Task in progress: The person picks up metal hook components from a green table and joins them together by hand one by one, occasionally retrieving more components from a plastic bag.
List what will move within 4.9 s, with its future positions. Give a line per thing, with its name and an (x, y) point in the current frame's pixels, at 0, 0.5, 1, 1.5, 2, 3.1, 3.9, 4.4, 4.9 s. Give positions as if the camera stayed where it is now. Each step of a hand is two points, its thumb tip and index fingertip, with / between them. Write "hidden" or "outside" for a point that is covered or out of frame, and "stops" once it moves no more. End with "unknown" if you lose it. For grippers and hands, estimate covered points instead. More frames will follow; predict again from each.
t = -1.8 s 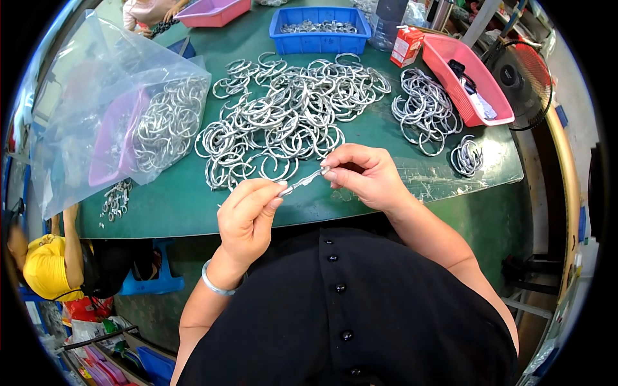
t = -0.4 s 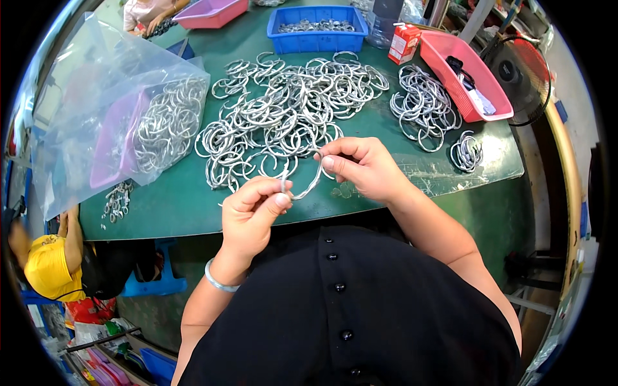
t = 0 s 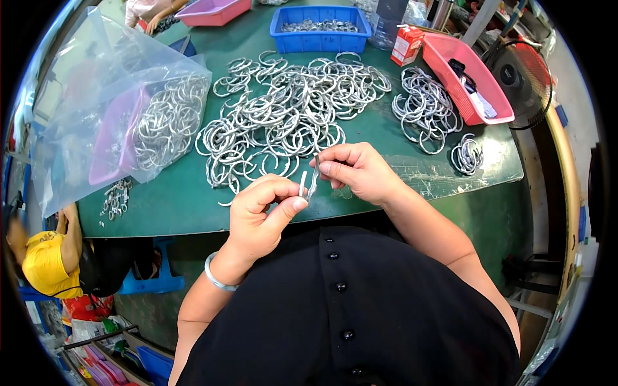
silver C-shaped metal hook: (309, 179) (297, 176) (292, 177) (292, 177) (293, 178) (270, 181) hidden hidden hidden
silver C-shaped metal hook: hidden hidden hidden hidden hidden hidden (338, 164) (338, 162) (339, 147)
left hand: (300, 201)/(299, 195) (274, 169)/(282, 174) (259, 165)/(272, 172) (260, 166)/(270, 173) (262, 169)/(274, 176) (268, 172)/(276, 178) unknown
right hand: (322, 167)/(313, 167) (318, 174)/(310, 176) (319, 181)/(318, 186) (320, 179)/(319, 187) (320, 182)/(319, 190) (315, 190)/(312, 190) (348, 169)/(346, 171) (359, 160)/(358, 154) (356, 147)/(357, 144)

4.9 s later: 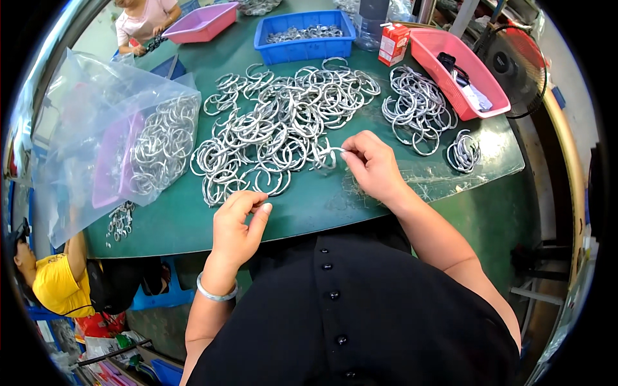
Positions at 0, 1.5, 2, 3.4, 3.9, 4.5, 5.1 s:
silver C-shaped metal hook: (330, 157) (294, 194) (292, 189) (295, 187) (297, 188) (298, 189) (300, 197)
left hand: (266, 205)/(265, 198) (279, 191)/(286, 193) (270, 192)/(280, 191) (276, 198)/(286, 198) (283, 203)/(291, 201) (278, 200)/(293, 202) (281, 208)/(285, 193)
right hand: (347, 156)/(348, 153) (319, 165)/(313, 151) (320, 184)/(313, 185) (320, 185)/(312, 177) (319, 190)/(311, 171) (322, 180)/(313, 170) (330, 186)/(323, 174)

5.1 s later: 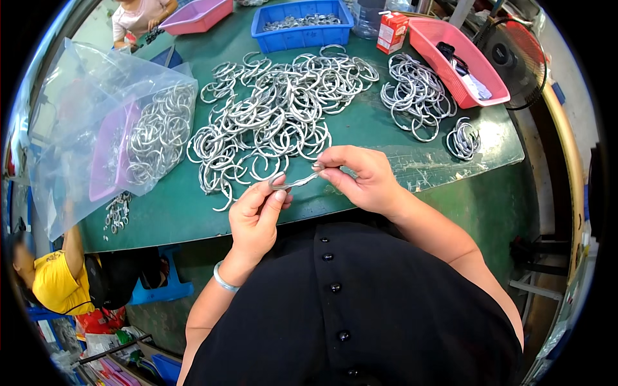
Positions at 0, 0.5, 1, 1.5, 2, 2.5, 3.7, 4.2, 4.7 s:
silver C-shaped metal hook: (297, 180) (302, 179) (292, 185) (206, 162) (24, 139) hidden hidden hidden hidden
left hand: (279, 192)/(282, 177) (282, 196)/(286, 179) (278, 188)/(291, 184) (183, 183)/(193, 180) (31, 153)/(32, 147) (45, 137)/(37, 124) (264, 167)/(277, 159) (260, 167)/(272, 163) unknown
right hand: (328, 169)/(321, 157) (330, 168)/(327, 160) (317, 191)/(313, 180) (328, 148)/(327, 144) (313, 128)/(312, 121) (329, 103)/(328, 99) (320, 138)/(312, 145) (318, 145)/(309, 151) (316, 155)/(308, 155)

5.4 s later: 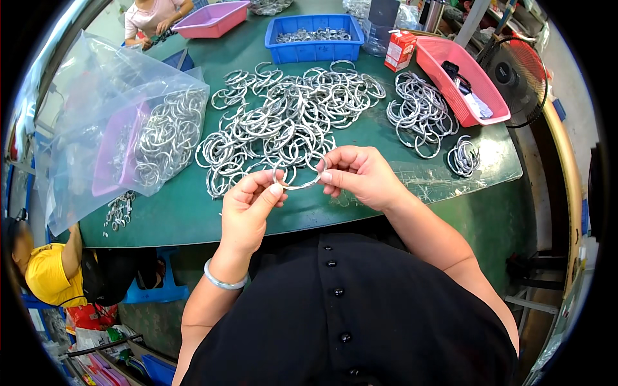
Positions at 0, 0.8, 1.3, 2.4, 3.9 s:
silver C-shaped metal hook: (299, 173) (303, 179) (293, 188) (188, 157) hidden
left hand: (275, 185)/(281, 174) (278, 192)/(278, 175) (282, 190)/(287, 173) (173, 186)/(181, 180) (259, 203)/(257, 193)
right hand: (324, 174)/(320, 172) (330, 177)/(324, 167) (318, 204)/(318, 196) (334, 166)/(332, 160) (346, 125)/(340, 122)

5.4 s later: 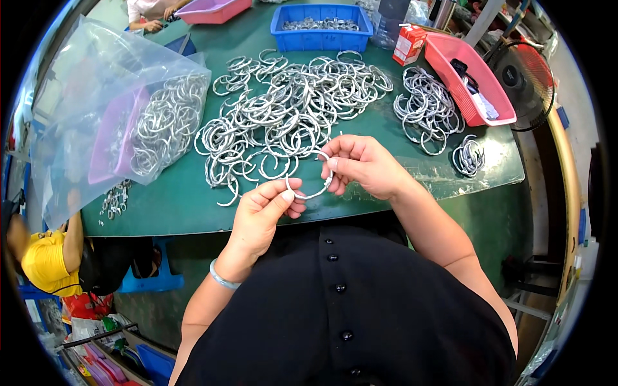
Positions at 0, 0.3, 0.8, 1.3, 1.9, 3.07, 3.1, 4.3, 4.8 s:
silver C-shaped metal hook: (309, 175) (306, 175) (301, 178) (298, 182) (306, 189) (296, 192) (296, 192) (40, 142) hidden
left hand: (289, 192)/(299, 183) (282, 187)/(293, 181) (273, 183)/(285, 180) (267, 181)/(279, 178) (281, 198)/(287, 186) (275, 186)/(284, 174) (277, 186)/(286, 175) (39, 180)/(45, 171) (54, 140)/(43, 129)
right hand: (330, 161)/(322, 159) (330, 162)/(323, 165) (329, 165)/(320, 172) (327, 179)/(320, 181) (329, 182)/(320, 179) (321, 206)/(319, 191) (320, 206)/(319, 191) (308, 156)/(304, 155) (306, 146)/(304, 143)

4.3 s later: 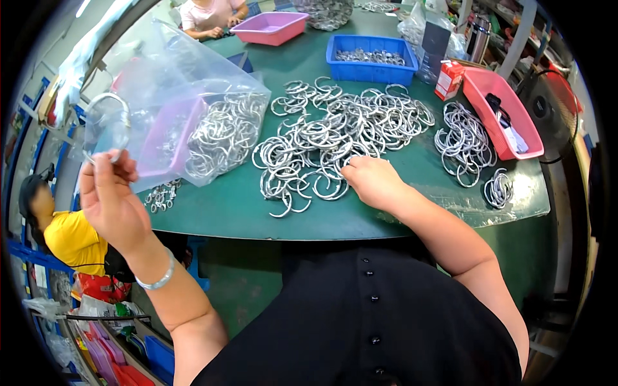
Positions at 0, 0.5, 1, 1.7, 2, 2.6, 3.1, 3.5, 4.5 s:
silver C-shaped metal hook: hidden hidden (324, 176) (334, 189) (335, 192) (335, 194) (338, 195) (347, 201) (341, 197)
left hand: (100, 159)/(108, 153) (127, 126)/(114, 113) (290, 190)/(293, 182) (307, 194)/(308, 188) (307, 194)/(311, 193) (306, 194)/(313, 192) (310, 195)/(315, 193) (326, 214)/(325, 204) (317, 196)/(323, 188)
right hand: (356, 181)/(352, 179) (354, 171)/(353, 168) (340, 178)/(337, 173) (365, 191)/(358, 185) (364, 192)/(356, 184) (363, 198)/(353, 183) (361, 205)/(357, 178) (365, 198)/(364, 175) (367, 195)/(358, 186)

